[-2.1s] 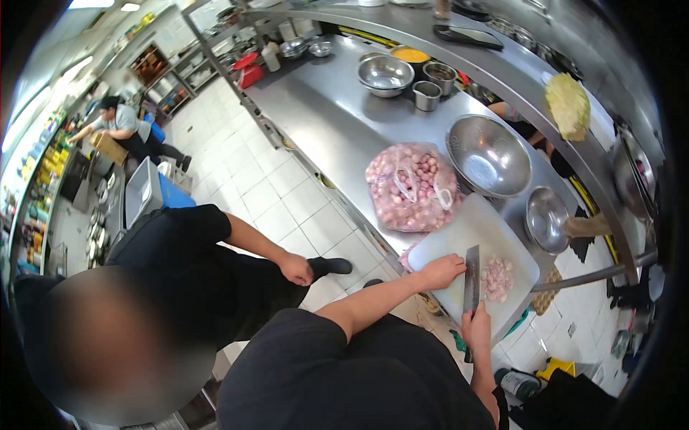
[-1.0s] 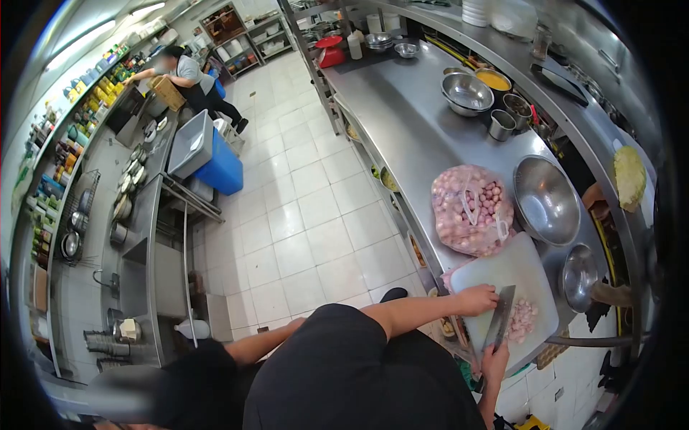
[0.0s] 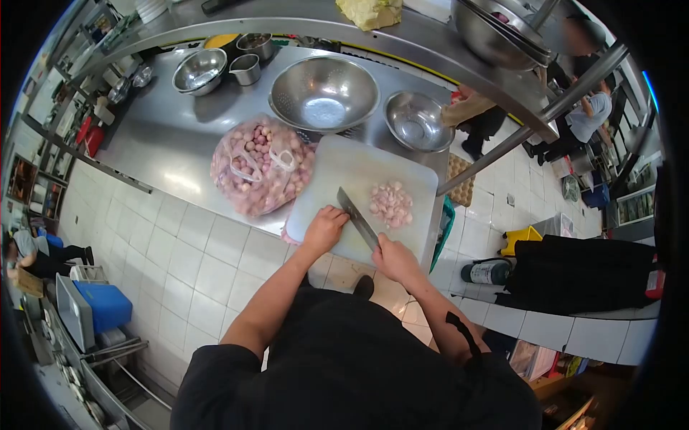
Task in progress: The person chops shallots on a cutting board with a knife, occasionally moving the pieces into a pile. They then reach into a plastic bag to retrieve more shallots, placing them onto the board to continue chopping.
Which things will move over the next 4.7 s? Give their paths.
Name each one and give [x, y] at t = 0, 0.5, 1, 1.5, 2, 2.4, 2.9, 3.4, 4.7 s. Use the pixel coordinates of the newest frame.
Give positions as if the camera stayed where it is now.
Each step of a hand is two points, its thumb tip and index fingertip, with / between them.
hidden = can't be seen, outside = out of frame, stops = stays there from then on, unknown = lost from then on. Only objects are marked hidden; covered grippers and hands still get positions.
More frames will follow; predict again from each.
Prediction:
kitchen knife: [362, 225] [360, 224] [362, 228] [378, 223] [375, 225] [370, 226] [375, 223] [371, 220] [362, 224]
peeled shallot: [344, 216] [345, 218] [339, 224] [360, 208] [343, 219] [352, 216] hidden hidden hidden
left hand: [339, 222]/[346, 215] [342, 220]/[346, 215] [331, 225]/[330, 213] [361, 223]/[359, 208] [351, 217]/[353, 208] [351, 217]/[355, 210] [352, 219]/[357, 211] [353, 220]/[357, 212] [348, 218]/[350, 215]

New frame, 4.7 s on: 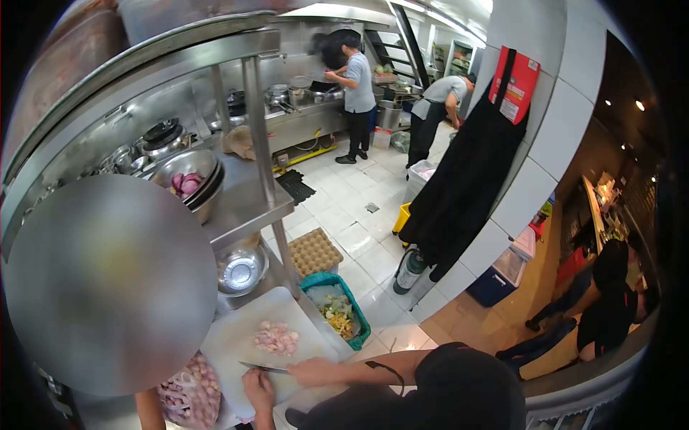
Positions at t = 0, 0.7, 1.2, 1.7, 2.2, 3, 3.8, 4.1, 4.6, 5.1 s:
kitchen knife: [271, 370] [284, 355] [271, 368] [267, 367] [280, 361] [271, 370] [271, 370] [275, 361] [269, 365] [268, 367]
right hand: [299, 375]/[295, 370] [307, 366]/[308, 358] [300, 376]/[299, 368] [297, 376]/[296, 368] [302, 366]/[302, 358] [297, 375]/[297, 367] [299, 376]/[297, 369] [297, 367]/[297, 361] [295, 373]/[296, 366] [295, 371]/[290, 365]

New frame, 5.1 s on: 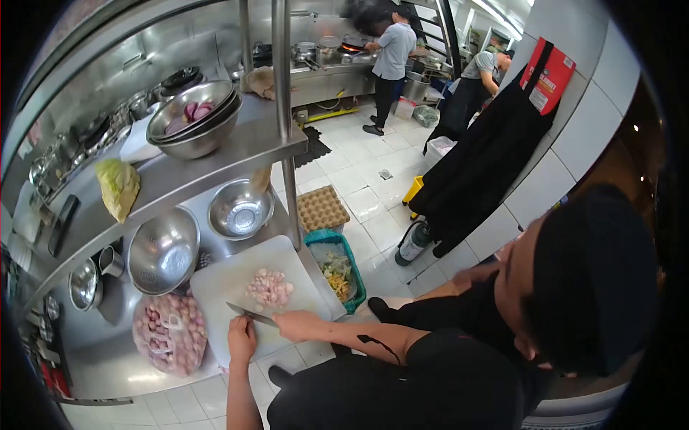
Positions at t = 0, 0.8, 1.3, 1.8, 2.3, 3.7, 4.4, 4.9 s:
kitchen knife: [257, 317] [261, 321] [268, 308] [267, 311] [256, 315] [264, 309] [250, 304] [268, 305]
left hand: [250, 321]/[251, 317] [249, 324]/[249, 321] [251, 319]/[251, 314] [250, 323]/[249, 321] [246, 323]/[247, 315] [245, 322]/[245, 316] [243, 322]/[242, 315] [239, 334]/[237, 328]
right hand: [284, 325]/[281, 318] [283, 329]/[282, 323] [292, 321]/[295, 319] [288, 321]/[282, 308] [285, 323]/[286, 317] [288, 318]/[290, 311] [274, 317]/[276, 309] [286, 318]/[288, 311]

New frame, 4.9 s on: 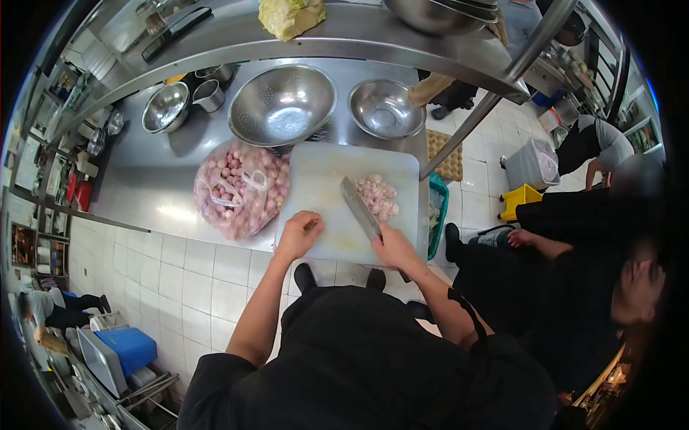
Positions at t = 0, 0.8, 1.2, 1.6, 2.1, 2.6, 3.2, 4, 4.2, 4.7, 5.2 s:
kitchen knife: [364, 214] [340, 221] stops
right hand: [373, 237]/[378, 231] [361, 243]/[366, 239] [361, 242]/[365, 236] [360, 240]/[364, 234] [358, 245]/[362, 238] [361, 244]/[364, 239] [359, 247]/[362, 242] [364, 246]/[363, 238] [360, 242]/[361, 234] [352, 240]/[355, 236] [354, 241]/[356, 238]

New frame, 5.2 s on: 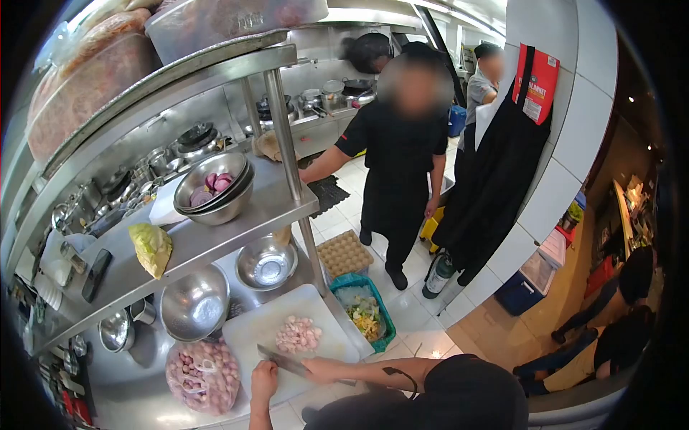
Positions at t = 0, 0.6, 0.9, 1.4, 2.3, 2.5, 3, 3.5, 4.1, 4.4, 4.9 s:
kitchen knife: [289, 363] [297, 363] [301, 357] [290, 364] [289, 366] [282, 365] [287, 367] [295, 369] [284, 352] [289, 348] [292, 334]
left hand: [274, 367]/[275, 367] [276, 367]/[279, 359] [278, 366]/[278, 364] [275, 367]/[276, 363] [270, 371]/[272, 368] [270, 373]/[272, 367] [272, 372]/[272, 367] [192, 362]/[188, 355] [209, 360]/[188, 350] [204, 359]/[189, 351] [191, 354]/[186, 352]
right hand: [306, 371]/[308, 367] [311, 370]/[315, 366] [310, 370]/[307, 362] [304, 374]/[306, 365] [313, 374]/[314, 367] [308, 377]/[308, 369] [310, 374]/[310, 366] [314, 374]/[318, 367] [307, 364]/[309, 358] [307, 357]/[308, 350] [304, 346]/[308, 341]

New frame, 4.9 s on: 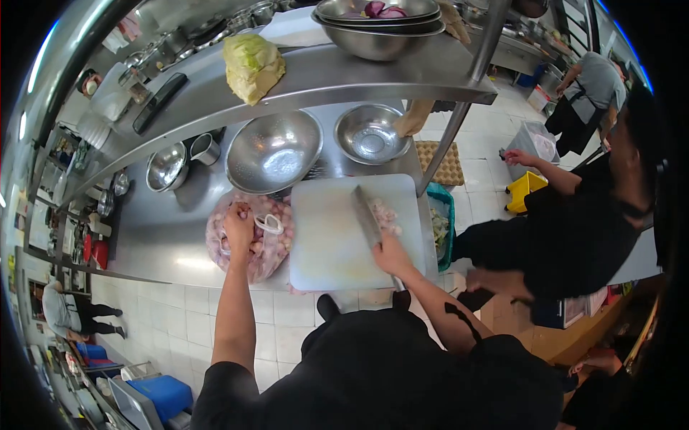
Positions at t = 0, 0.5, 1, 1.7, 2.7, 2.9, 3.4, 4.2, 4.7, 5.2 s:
kitchen knife: [368, 223] [370, 237] [370, 243] [363, 248] [362, 248] [363, 248] [365, 256] [365, 246] [368, 252] [375, 249]
handful of peeled shallots: [242, 214] [328, 228] [334, 251] [348, 254] [347, 254] [348, 254] [350, 258] [351, 253] stops
left hand: [246, 209]/[241, 205] [335, 223]/[333, 221] [344, 251]/[340, 242] [352, 251]/[352, 246] stops
right hand: [374, 241]/[380, 237] [380, 259]/[384, 248] [383, 266]/[386, 255] [384, 272]/[385, 263] [384, 275]/[387, 267] [385, 276]/[388, 267] [382, 278]/[386, 270] [386, 273]/[390, 264] [386, 271]/[391, 264] [391, 268]/[394, 260]

